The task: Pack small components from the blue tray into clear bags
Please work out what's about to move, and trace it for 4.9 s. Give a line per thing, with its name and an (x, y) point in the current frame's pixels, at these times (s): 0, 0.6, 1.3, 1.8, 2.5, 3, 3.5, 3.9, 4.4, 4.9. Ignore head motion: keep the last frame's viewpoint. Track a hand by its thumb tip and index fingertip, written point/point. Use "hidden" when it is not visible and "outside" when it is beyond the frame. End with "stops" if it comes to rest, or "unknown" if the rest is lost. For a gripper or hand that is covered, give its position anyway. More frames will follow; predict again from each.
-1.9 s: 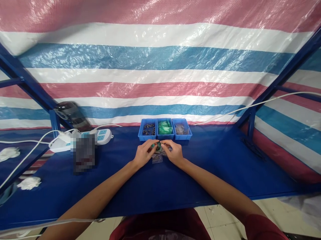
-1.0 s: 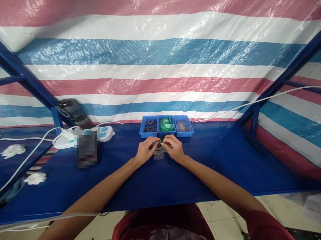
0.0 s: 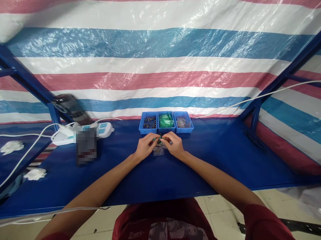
left hand: (158, 140)/(160, 138) (158, 141)/(161, 138) (158, 140)/(160, 138) (158, 140)/(160, 138) (160, 143)/(162, 140) (161, 143)/(162, 140) (159, 141)/(160, 139) (159, 141)/(160, 137) (158, 141)/(160, 138) (154, 137)/(155, 132)
right hand: (163, 139)/(162, 139) (162, 140)/(162, 139) (164, 138)/(161, 137) (166, 137)/(161, 137) (166, 138)/(161, 136) (165, 138)/(162, 132) (162, 140)/(160, 138) (164, 139)/(161, 139) (163, 140)/(160, 141) (162, 140)/(160, 142)

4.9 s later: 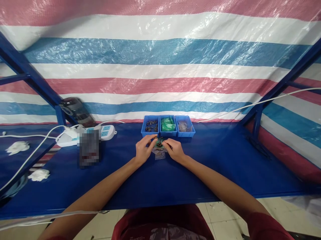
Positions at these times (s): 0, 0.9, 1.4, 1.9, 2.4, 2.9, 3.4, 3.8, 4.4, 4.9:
small clear plastic bag: (160, 156) (160, 156) (160, 156) (159, 157) (158, 154) (163, 144) stops
left hand: (156, 141)/(157, 136) (151, 129)/(148, 120) (154, 136)/(156, 136) (156, 139)/(157, 138) (156, 138)/(157, 138) (162, 145)/(163, 143) stops
right hand: (164, 144)/(162, 146) (164, 144)/(162, 147) (160, 147)/(159, 147) (157, 155)/(159, 152) (158, 156)/(158, 156) (167, 142)/(164, 142) (165, 144)/(163, 144) stops

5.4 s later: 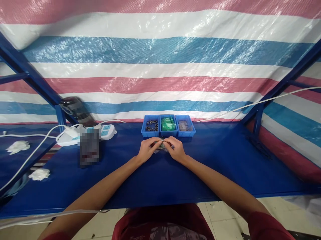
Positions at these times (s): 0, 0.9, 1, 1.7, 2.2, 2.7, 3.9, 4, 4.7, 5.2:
small clear plastic bag: (163, 142) (162, 141) (162, 141) (161, 142) (162, 141) (162, 142) (167, 135) (175, 130) (184, 125) (184, 125)
left hand: (161, 143)/(162, 141) (161, 143)/(161, 144) (160, 143)/(161, 145) (158, 142)/(159, 143) (159, 142)/(160, 143) (158, 141)/(160, 140) (158, 140)/(158, 134) (157, 140)/(157, 134) (156, 140)/(158, 136) (157, 139)/(159, 137)
right hand: (165, 143)/(162, 143) (166, 142)/(163, 142) (166, 142)/(164, 142) (166, 142)/(164, 142) (166, 142)/(163, 143) (164, 143)/(163, 144) (170, 137)/(169, 140) (177, 131)/(176, 136) (163, 147)/(161, 142) (161, 146)/(159, 145)

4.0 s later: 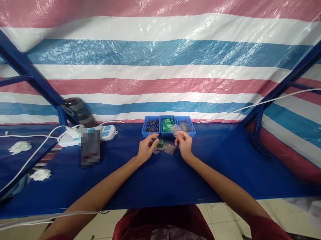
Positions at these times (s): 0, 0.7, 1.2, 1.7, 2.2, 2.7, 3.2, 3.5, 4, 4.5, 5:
small clear plastic bag: (176, 131) (184, 126) stops
left hand: (158, 140)/(158, 135) (157, 140)/(158, 136) (157, 140)/(159, 138) (158, 141)/(160, 138) (161, 143)/(163, 141) (159, 142)/(162, 140) (161, 143)/(163, 140) (161, 143)/(163, 140) (160, 143)/(160, 140) (160, 142)/(162, 136) (162, 144)/(162, 138)
right hand: (178, 132)/(176, 137) (163, 148)/(161, 143) (162, 147)/(160, 146) (166, 142)/(162, 138) (165, 143)/(164, 138) (166, 143)/(163, 139) stops

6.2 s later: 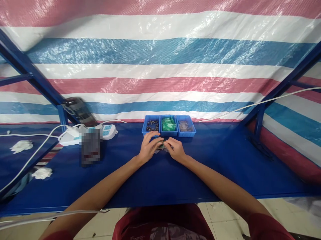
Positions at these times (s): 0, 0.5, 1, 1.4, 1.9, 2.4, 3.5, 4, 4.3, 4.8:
right hand: (166, 142)/(164, 147) (165, 142)/(164, 147) (165, 142)/(165, 147) (166, 143)/(165, 148) (165, 143)/(163, 145) (164, 145)/(162, 142) stops

